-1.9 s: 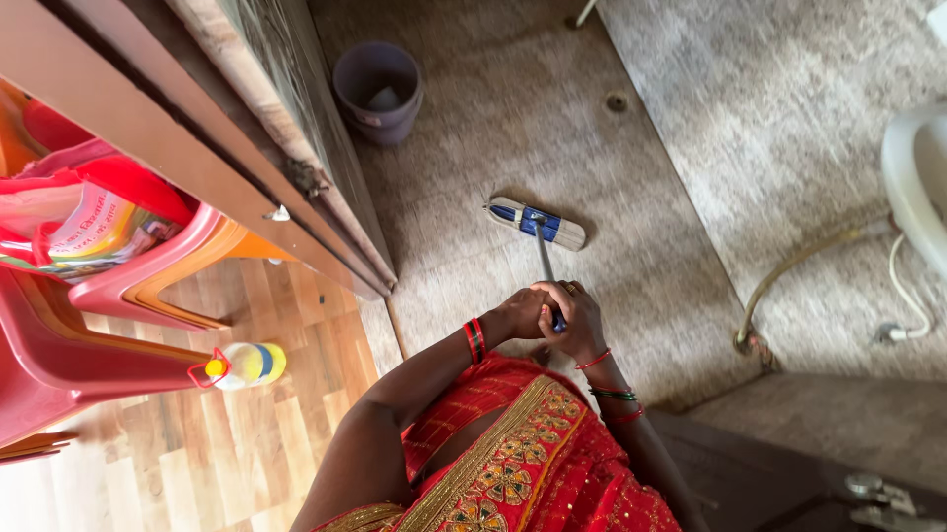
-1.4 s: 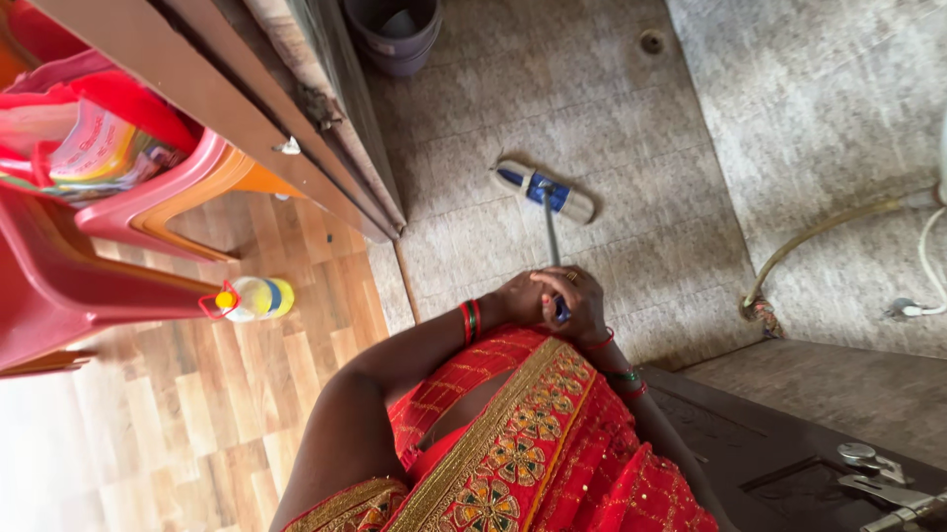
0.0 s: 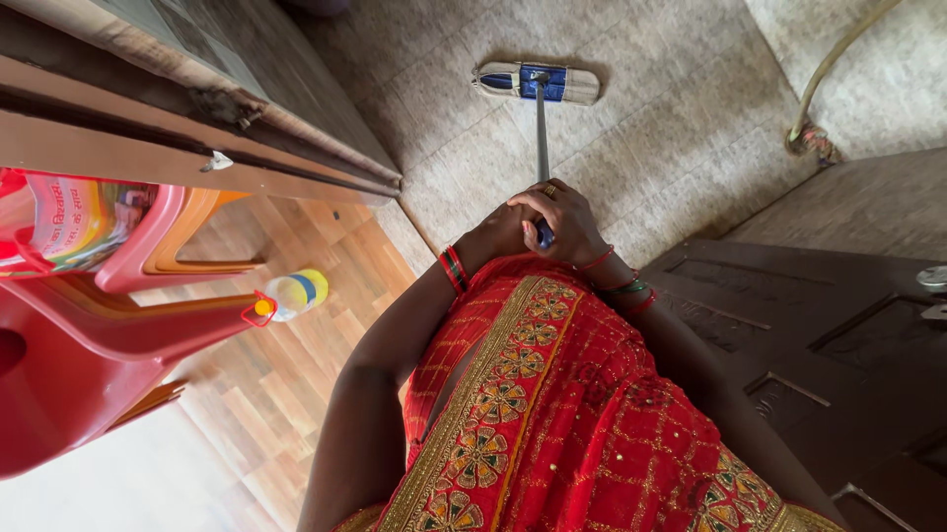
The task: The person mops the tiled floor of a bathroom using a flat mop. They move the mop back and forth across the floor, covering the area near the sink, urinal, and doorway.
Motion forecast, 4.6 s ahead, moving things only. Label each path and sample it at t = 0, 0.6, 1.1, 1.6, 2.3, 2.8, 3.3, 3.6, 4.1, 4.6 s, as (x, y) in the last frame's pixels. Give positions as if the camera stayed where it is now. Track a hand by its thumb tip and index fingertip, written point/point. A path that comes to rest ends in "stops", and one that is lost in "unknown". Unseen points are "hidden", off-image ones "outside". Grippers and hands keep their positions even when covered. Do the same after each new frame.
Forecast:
blue and white flat mop with grey handle: (540, 84) (545, 68) (533, 121) (538, 98) (542, 74) (529, 128) (532, 96) (555, 56) (558, 95) (551, 132)
left hand: (540, 234)/(551, 213) (528, 233)/(539, 228) (546, 249)/(557, 222) (547, 246)/(558, 233) (542, 238)/(556, 222) (568, 253)/(579, 235) (563, 229)/(572, 220) (534, 232)/(547, 227) (553, 249)/(563, 233) (563, 264)/(561, 259)
right hand: (523, 221)/(514, 201) (527, 225)/(516, 198) (529, 234)/(518, 206) (535, 235)/(525, 212) (534, 229)/(521, 200) (543, 239)/(534, 213) (546, 224)/(535, 203) (535, 224)/(525, 200) (542, 241)/(529, 212) (542, 263)/(556, 267)

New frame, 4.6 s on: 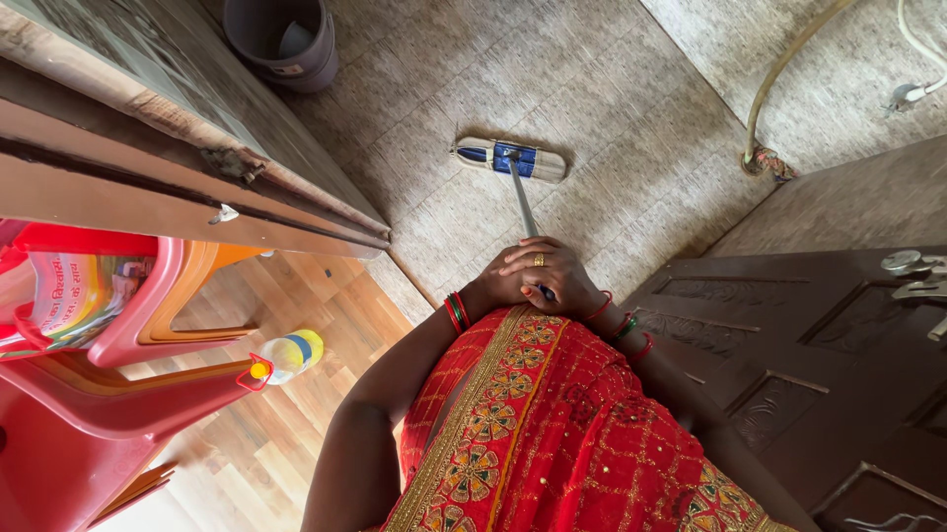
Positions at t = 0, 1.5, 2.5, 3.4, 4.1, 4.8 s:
blue and white flat mop with grey handle: (512, 161) (482, 154) (487, 96) (476, 149) (516, 171) (525, 116)
left hand: (545, 284)/(543, 279) (458, 233)/(455, 233) (493, 228)/(503, 223) (508, 247)/(512, 236) (554, 254)/(556, 245) (569, 247)/(571, 240)
right hand: (516, 286)/(531, 289) (458, 248)/(465, 256) (457, 220)/(469, 233) (473, 237)/(481, 249) (531, 255)/(537, 262) (543, 254)/(553, 256)

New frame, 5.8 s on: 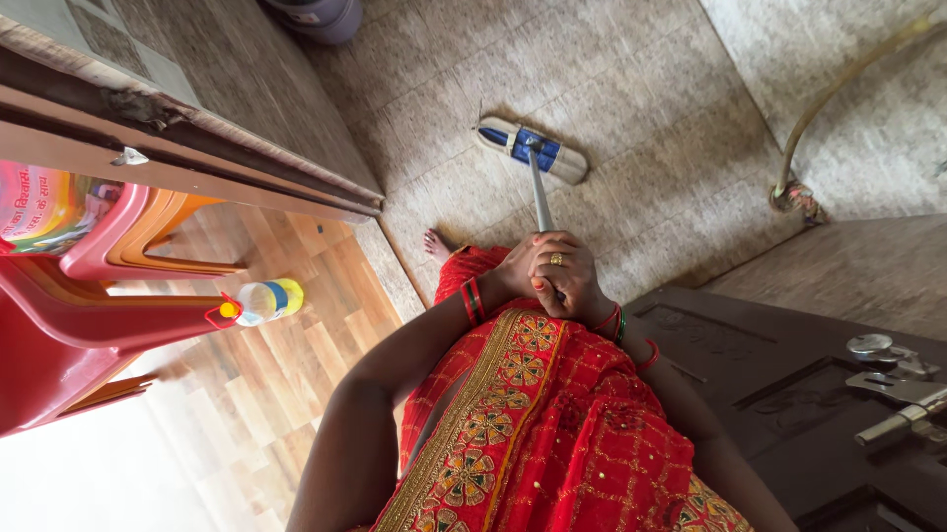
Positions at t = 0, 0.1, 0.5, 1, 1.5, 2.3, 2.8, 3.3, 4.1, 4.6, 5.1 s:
blue and white flat mop with grey handle: (533, 151) (536, 141) (549, 81) (545, 116) (537, 149) (542, 99) (541, 153) (557, 105) (532, 164) (546, 123) (545, 122)
left hand: (566, 283)/(565, 268) (564, 283)/(567, 262) (548, 261)/(552, 223) (563, 256)/(560, 254) (555, 282)/(557, 271) (561, 257)/(559, 254) (559, 288)/(555, 276) (555, 263)/(564, 247) (561, 302)/(567, 287) (543, 262)/(541, 256) (561, 270)/(565, 262)
right hand: (531, 275)/(544, 281) (535, 274)/(547, 280) (528, 250)/(536, 258) (538, 252)/(547, 268) (530, 292)/(547, 297) (531, 252)/(541, 266) (528, 282)/(538, 293) (530, 255)/(535, 260) (534, 297)/(551, 305) (517, 270)/(531, 278) (534, 266)/(545, 283)

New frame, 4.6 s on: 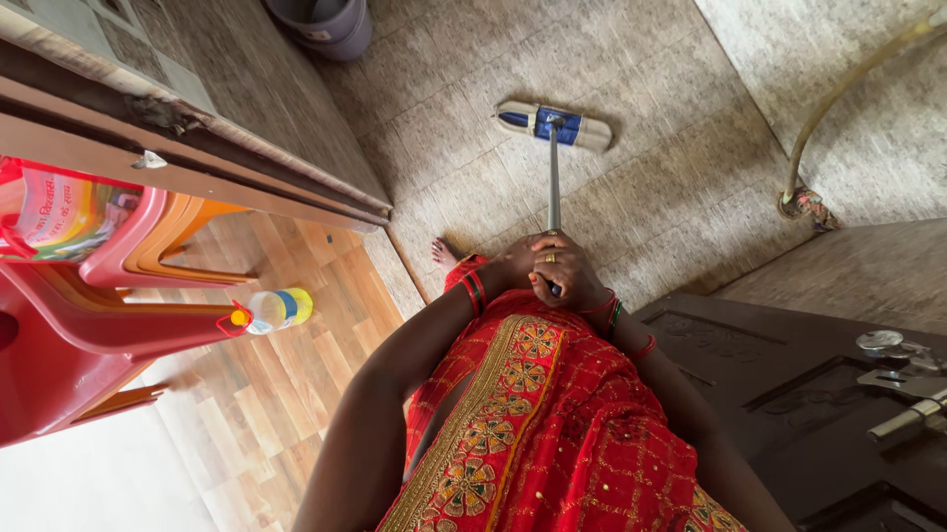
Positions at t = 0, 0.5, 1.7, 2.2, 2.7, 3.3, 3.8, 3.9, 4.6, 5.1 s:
blue and white flat mop with grey handle: (555, 127) (553, 126) (580, 103) (566, 177) (580, 143) (578, 142) (530, 242) (525, 241) (561, 136) (548, 213)
left hand: (556, 265)/(554, 260) (574, 273)/(578, 265) (562, 256)/(568, 237) (578, 292)/(578, 277) (564, 267)/(567, 257) (534, 265)/(558, 246) (486, 366)/(502, 365) (467, 364)/(483, 361) (487, 253)/(494, 253) (488, 301)/(500, 307)
right hand: (530, 272)/(545, 280) (547, 267)/(559, 284) (533, 261)/(548, 270) (560, 292)/(573, 300) (553, 281)/(558, 289) (540, 276)/(536, 287) (458, 294)/(456, 284) (448, 289)/(448, 277) (459, 229)/(467, 218) (454, 264)/(461, 251)

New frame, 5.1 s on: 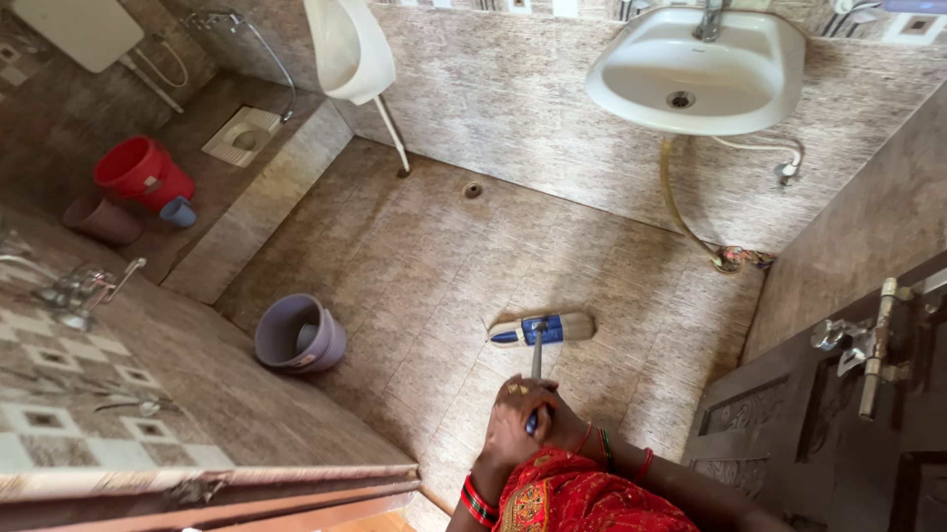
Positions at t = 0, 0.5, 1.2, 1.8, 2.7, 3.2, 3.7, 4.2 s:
blue and white flat mop with grey handle: (540, 330) (534, 298) (510, 290) (524, 299) (514, 266) (533, 278) (556, 214) (573, 229)
left hand: (538, 408)/(550, 405) (549, 415)/(562, 405) (546, 376)/(548, 370) (558, 352)/(557, 339) (555, 348)/(551, 330) (565, 384)/(572, 365) (597, 319)/(600, 307) (605, 314)/(615, 304)
right hand: (515, 425)/(512, 411) (520, 425)/(517, 411) (498, 404)/(493, 402) (507, 386)/(498, 384) (508, 331)/(494, 329) (499, 357)/(500, 350) (547, 322)/(548, 317) (564, 290)/(558, 284)

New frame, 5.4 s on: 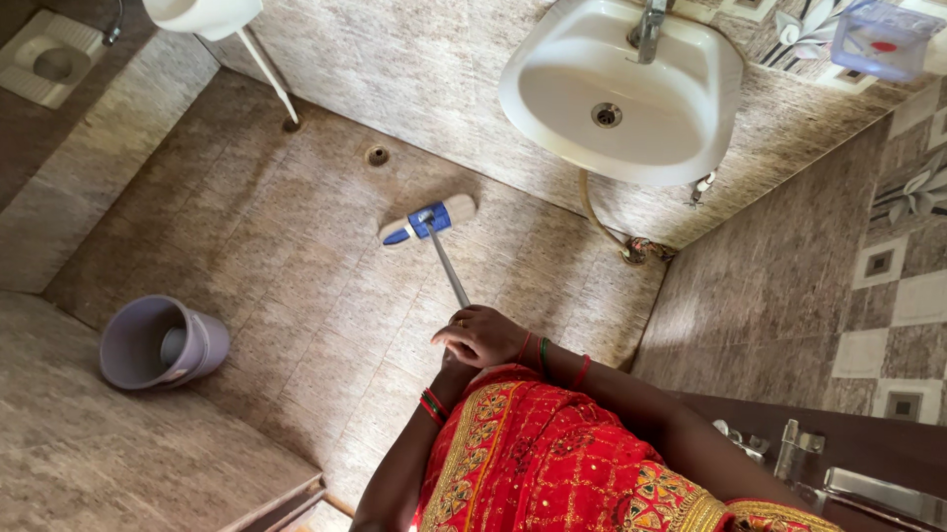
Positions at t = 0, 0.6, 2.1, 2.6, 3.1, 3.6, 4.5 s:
blue and white flat mop with grey handle: (429, 220) (431, 260) (381, 253) (365, 260) (369, 313) (342, 265) (331, 345)
left hand: (464, 334)/(454, 319) (518, 339)/(519, 329) (522, 323)/(518, 317) (508, 305)/(515, 292) (527, 323)/(525, 317) (488, 322)/(482, 314) (488, 357)/(485, 350)
right hand: (451, 347)/(436, 340) (488, 347)/(474, 353) (483, 331)/(466, 333) (472, 324)/(454, 334) (469, 360)/(475, 359) (449, 347)/(435, 348) (437, 385)/(432, 396)

